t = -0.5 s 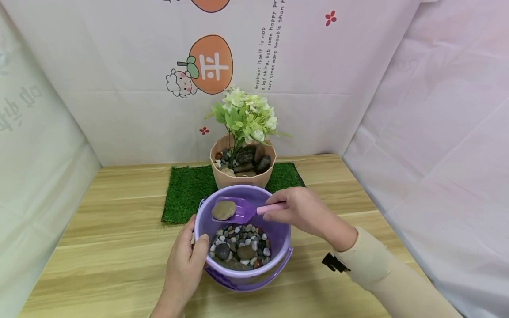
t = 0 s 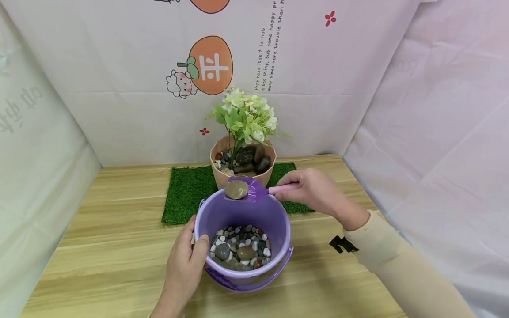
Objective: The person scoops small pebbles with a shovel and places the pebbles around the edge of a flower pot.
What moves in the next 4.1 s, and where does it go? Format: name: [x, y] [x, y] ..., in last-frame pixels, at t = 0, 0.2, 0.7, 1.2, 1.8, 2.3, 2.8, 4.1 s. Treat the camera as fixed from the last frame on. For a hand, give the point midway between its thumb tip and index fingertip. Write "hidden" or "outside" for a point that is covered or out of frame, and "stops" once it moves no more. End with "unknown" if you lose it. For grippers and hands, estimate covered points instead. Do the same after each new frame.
purple toy shovel with pink handle: [260, 191] [262, 184] [266, 176] [275, 164] [285, 163] stops
large flat tan pebble: [236, 189] [239, 184] [244, 174] [254, 163] [266, 161] [268, 161] [269, 161] [248, 168]
right hand: [279, 194] [282, 188] [286, 179] [294, 168] [303, 165] [305, 165] [306, 164] [305, 161]

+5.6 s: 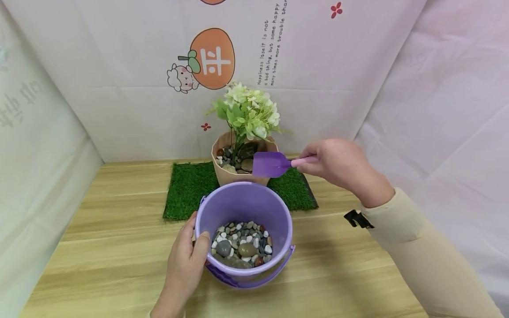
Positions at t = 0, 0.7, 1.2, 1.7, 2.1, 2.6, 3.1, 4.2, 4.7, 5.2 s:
purple toy shovel with pink handle: [281, 164] [261, 213] [259, 224] [258, 227] [255, 231] [249, 235] [246, 233] [236, 235] [237, 236] [237, 231]
oval yellowish-brown pebble: [247, 250] [247, 250] [247, 250] [245, 250] [241, 252] [233, 252] [228, 253] [218, 252] [218, 250] [214, 242]
right hand: [303, 167] [280, 205] [276, 213] [276, 218] [275, 222] [272, 225] [269, 222] [258, 228] stops

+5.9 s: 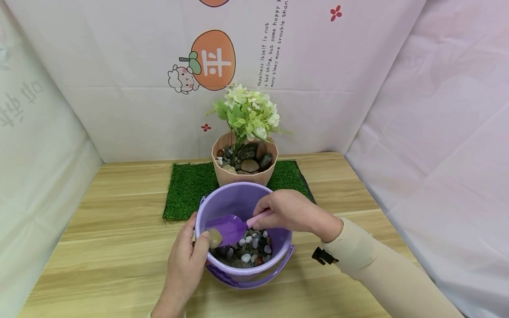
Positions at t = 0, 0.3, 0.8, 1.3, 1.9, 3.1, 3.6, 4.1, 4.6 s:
purple toy shovel with pink handle: [236, 228] [237, 226] [239, 221] [240, 218] [258, 203] [295, 167] stops
oval yellowish-brown pebble: [213, 238] [213, 235] [213, 229] [215, 224] [231, 204] [273, 162] [277, 161] [276, 160] [263, 170]
right hand: [259, 225] [259, 224] [260, 220] [262, 219] [279, 205] [315, 173] [317, 170] stops

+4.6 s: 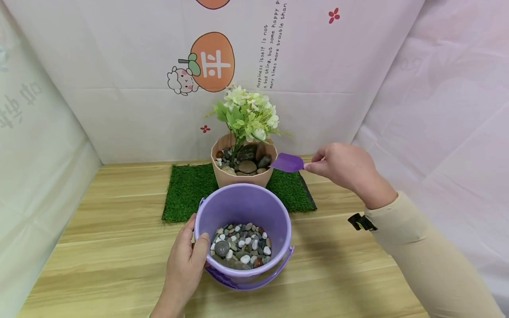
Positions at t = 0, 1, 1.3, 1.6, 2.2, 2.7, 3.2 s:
purple toy shovel with pink handle: [294, 164] [291, 166] [289, 167] [286, 169] [294, 171] [303, 185] [300, 208]
right hand: [314, 168] [312, 170] [309, 173] [307, 176] [312, 181] [319, 198] [315, 223]

